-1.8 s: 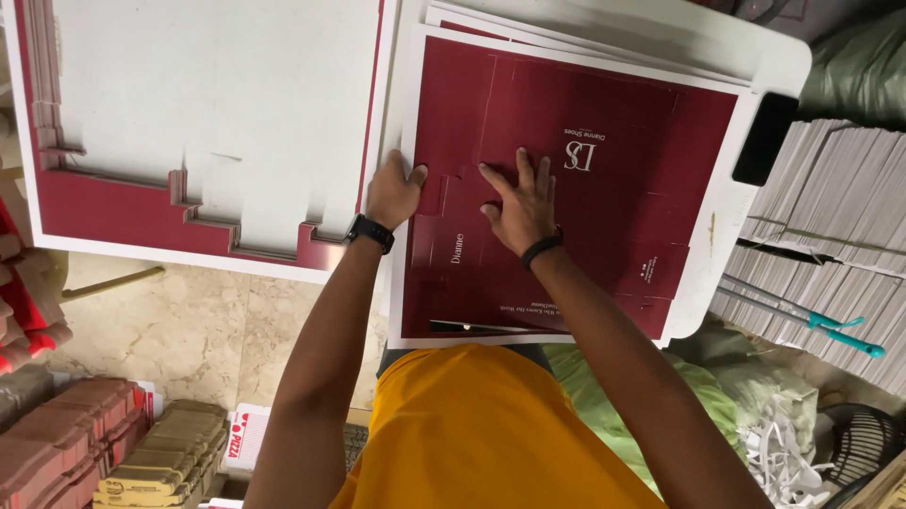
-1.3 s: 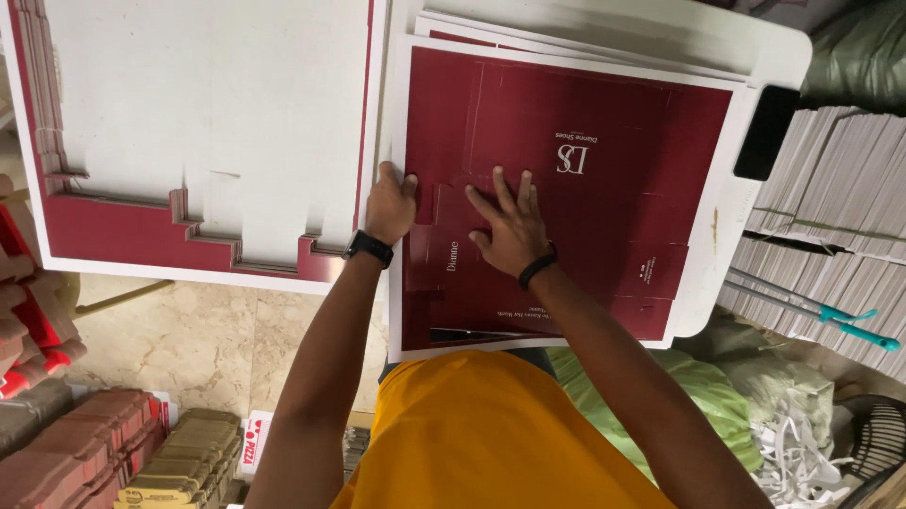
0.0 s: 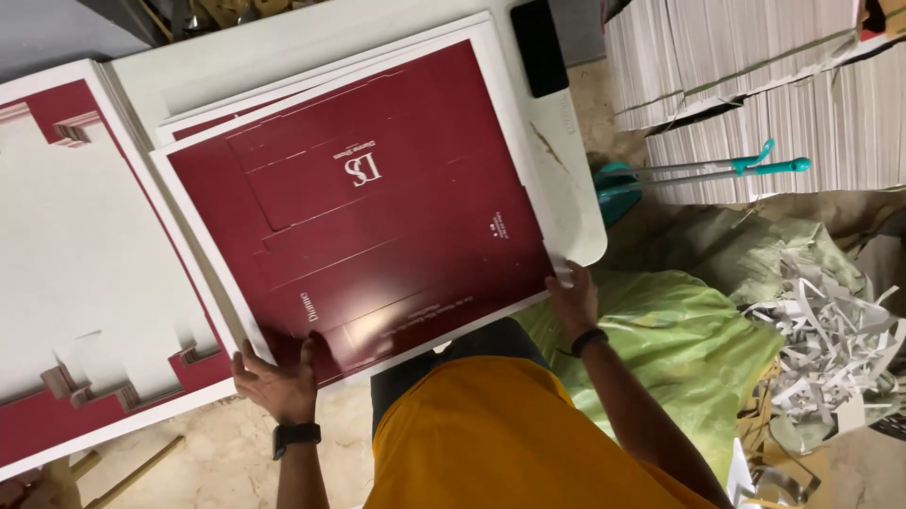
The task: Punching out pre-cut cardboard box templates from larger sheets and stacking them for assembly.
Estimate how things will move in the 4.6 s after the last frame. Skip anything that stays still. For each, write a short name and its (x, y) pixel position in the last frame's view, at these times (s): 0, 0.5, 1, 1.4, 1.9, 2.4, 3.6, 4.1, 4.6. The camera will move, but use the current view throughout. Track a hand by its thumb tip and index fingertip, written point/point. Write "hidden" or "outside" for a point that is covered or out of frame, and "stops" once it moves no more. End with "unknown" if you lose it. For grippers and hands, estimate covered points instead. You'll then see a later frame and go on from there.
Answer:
maroon cardboard offcut frame with white border: (365, 215) (367, 216) (383, 219) (377, 212) (381, 221) (375, 216) (405, 206) (390, 208) (369, 240)
maroon die-cut shoe box template: (378, 222) (368, 215) (378, 217) (378, 211) (372, 221) (371, 220) (395, 208) (397, 209) (397, 216)
left hand: (316, 340)/(247, 335) (510, 302)/(494, 245) (487, 330)/(493, 310) (531, 283)/(513, 229) (515, 287)/(501, 232) (500, 258)/(490, 210) (313, 240)/(272, 229) (261, 270)/(204, 268) (264, 290)/(209, 290)
right hand: (549, 277)/(567, 261) (548, 287)/(563, 266) (558, 262)/(552, 263) (536, 264)/(535, 254) (543, 265)/(539, 258) (540, 195)/(541, 191) (526, 145)/(526, 135) (530, 174)/(574, 186) (493, 206)/(524, 160)

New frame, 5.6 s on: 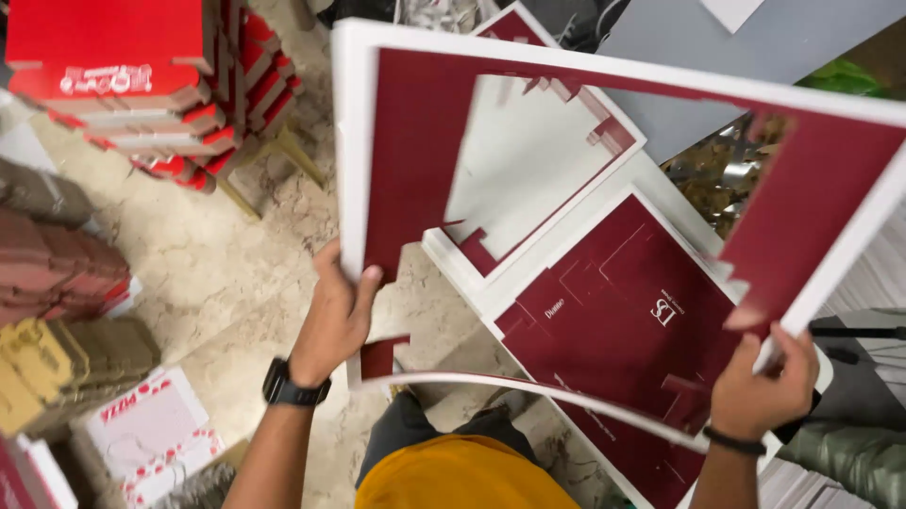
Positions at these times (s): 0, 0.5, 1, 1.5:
maroon cardboard offcut frame with white border: (580, 226) (487, 106) (493, 97) (490, 114)
left hand: (377, 272)/(357, 248) (360, 203)/(338, 191) (410, 174)/(389, 171) (418, 184)/(394, 185)
right hand: (758, 340)/(775, 329) (710, 69)/(708, 45) (599, 53)/(593, 41) (581, 80)/(576, 67)

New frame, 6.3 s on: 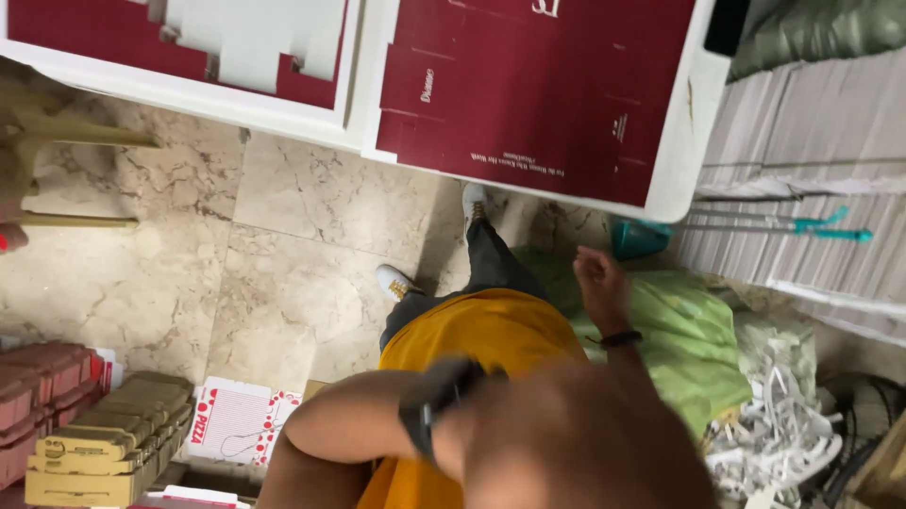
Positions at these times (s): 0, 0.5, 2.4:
maroon die-cut shoe box template: (535, 59) (563, 34) (204, 354)
left hand: (727, 172)/(715, 205) (417, 116)/(381, 97) outside
right hand: (575, 261)/(581, 251) (628, 159)/(653, 145) (386, 146)/(361, 123)

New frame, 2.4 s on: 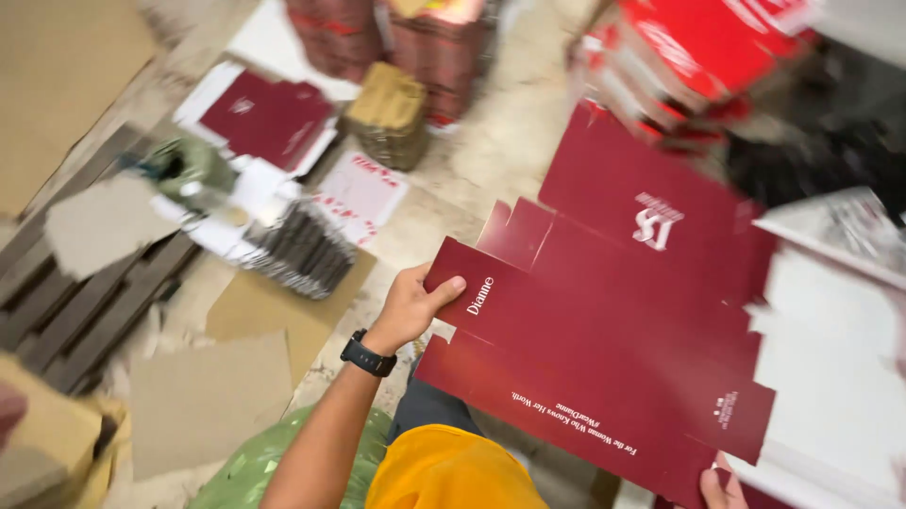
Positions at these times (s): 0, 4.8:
maroon die-cut shoe box template: (616, 304) (260, 113)

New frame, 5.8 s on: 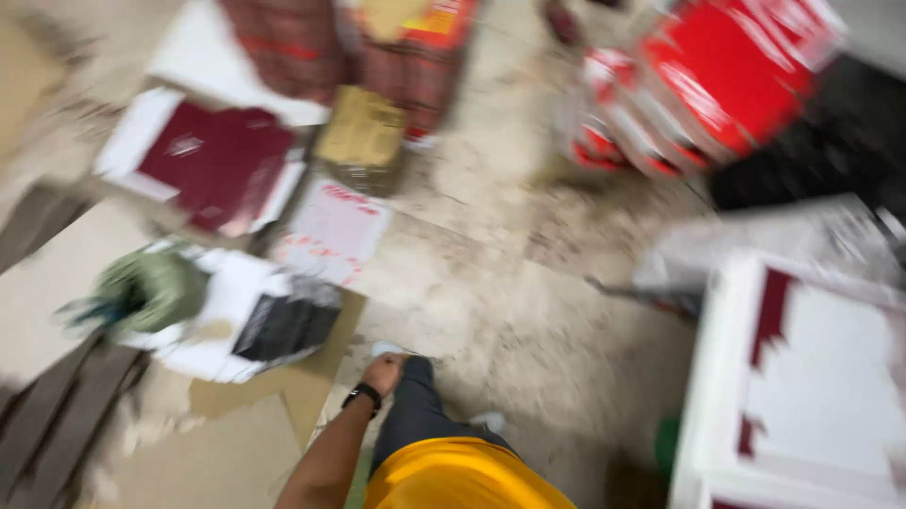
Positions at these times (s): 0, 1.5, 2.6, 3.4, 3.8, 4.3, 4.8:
left hand: (398, 359)/(413, 356) outside/(742, 494) outside outside/(741, 490) outside/(735, 485) outside/(742, 490) outside
right hand: (599, 481)/(588, 473) outside outside outside outside outside outside

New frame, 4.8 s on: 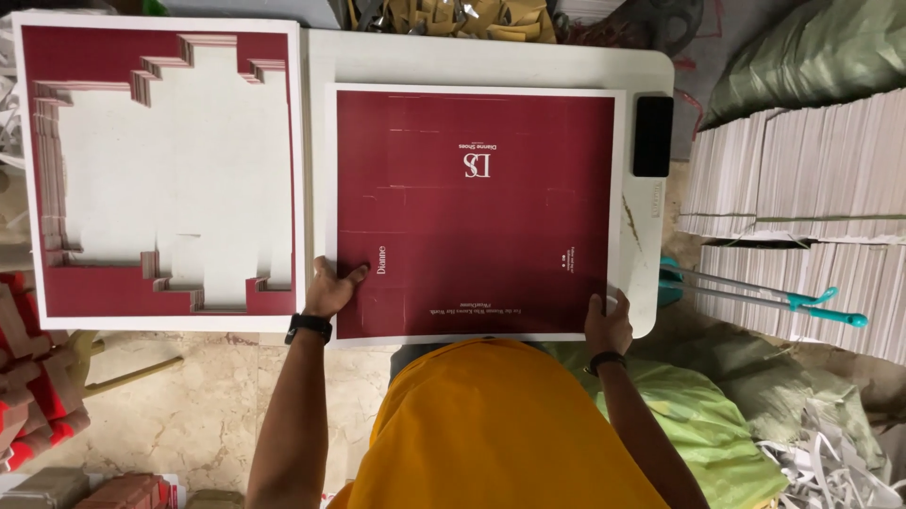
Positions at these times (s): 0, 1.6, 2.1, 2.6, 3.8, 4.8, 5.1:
batch of maroon pre-cut cardboard sheets: (474, 215) (522, 262) (534, 199) (531, 222) (481, 234) (469, 231) (455, 227)
left hand: (367, 266)/(335, 264) (327, 280)/(309, 270) (328, 254)/(285, 223) (330, 265)/(306, 244) (366, 285)/(343, 267) (347, 244)/(335, 245) (341, 214)/(333, 226)
right hand: (595, 295)/(617, 292) (780, 268)/(758, 293) (731, 240)/(720, 256) (687, 258)/(691, 278) (469, 268)/(471, 268) (413, 208)/(418, 231) (401, 189)/(410, 215)

